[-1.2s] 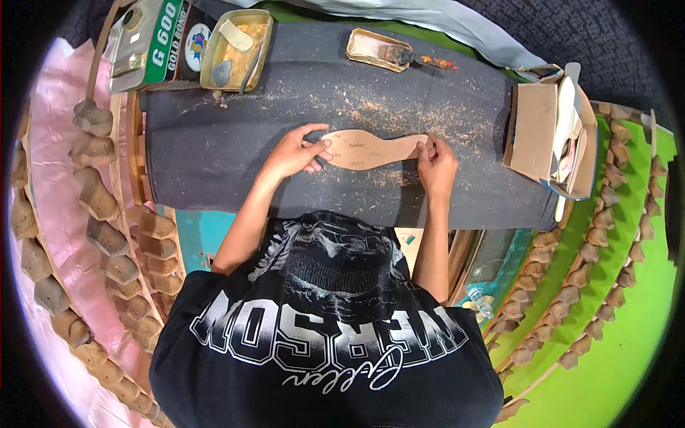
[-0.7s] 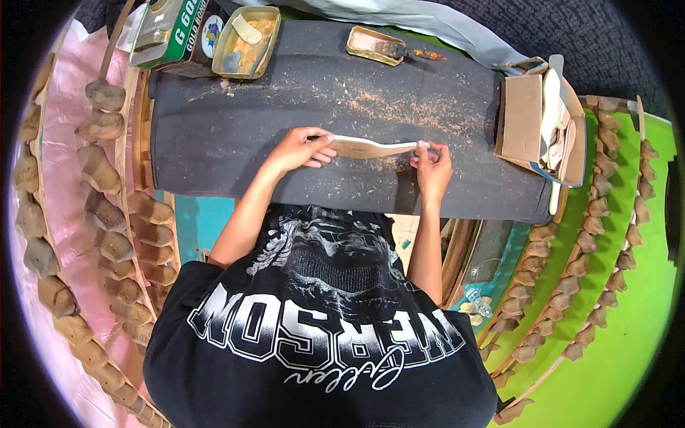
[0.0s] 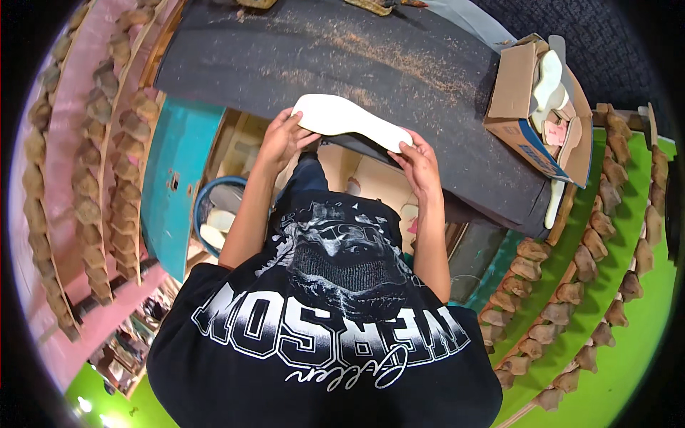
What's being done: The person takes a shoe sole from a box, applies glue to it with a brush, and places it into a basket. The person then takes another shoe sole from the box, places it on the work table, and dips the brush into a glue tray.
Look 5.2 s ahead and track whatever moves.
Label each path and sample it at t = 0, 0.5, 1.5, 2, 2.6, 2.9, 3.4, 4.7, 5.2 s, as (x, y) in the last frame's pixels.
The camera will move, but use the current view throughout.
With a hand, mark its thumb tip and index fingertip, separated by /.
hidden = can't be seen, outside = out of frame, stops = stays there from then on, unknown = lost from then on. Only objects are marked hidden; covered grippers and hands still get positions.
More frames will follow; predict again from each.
white and tan shoe sole: (353, 119) (299, 168) (230, 225) (236, 202) (232, 204) (233, 203) (223, 206) hidden hidden
left hand: (300, 112)/(303, 110) (277, 170)/(302, 164) (218, 223)/(217, 218) (225, 198)/(221, 183) (230, 214)/(235, 197) (233, 216)/(236, 199) (263, 224)/(265, 221) (408, 151)/(419, 127) (500, 128)/(512, 121)
right hand: (400, 142)/(396, 129) (352, 178)/(342, 166) (277, 230)/(280, 224) (269, 223)/(277, 209) (263, 238)/(256, 218) (267, 239)/(261, 220) (269, 226)/(267, 222) (416, 156)/(440, 141) (506, 162)/(513, 156)

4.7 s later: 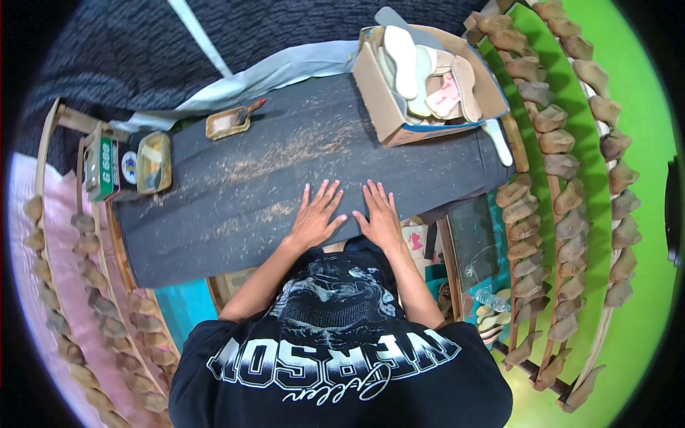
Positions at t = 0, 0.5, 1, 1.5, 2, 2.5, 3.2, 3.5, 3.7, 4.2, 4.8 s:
pink printed shoe sole: (444, 97) (444, 97) (445, 95) (453, 88) (387, 124) (288, 202) (237, 207) (258, 198) (257, 197) (251, 198) (251, 198)
glue brush with red handle: (249, 110) (249, 110) (249, 110) (249, 110) (249, 110) (249, 110) (249, 110) (249, 110) (249, 110) (249, 110) (232, 113)
left hand: (346, 217)/(341, 191) (393, 147)/(397, 133) (422, 120)/(426, 103) (430, 106)/(436, 96) (335, 154)/(336, 142) (265, 237)/(251, 204) (221, 207)/(201, 197) (236, 211)/(230, 202) (234, 207)/(228, 206) (235, 179)/(216, 148) (238, 142)/(220, 118)
right hand: (356, 214)/(365, 187) (422, 164)/(424, 154) (434, 126)/(434, 124) (443, 128)/(445, 110) (416, 142)/(417, 131) (309, 185)/(315, 186) (275, 216)/(270, 197) (299, 187)/(303, 174) (301, 186)/(306, 175) (277, 140)/(289, 129) (241, 122)/(242, 111)

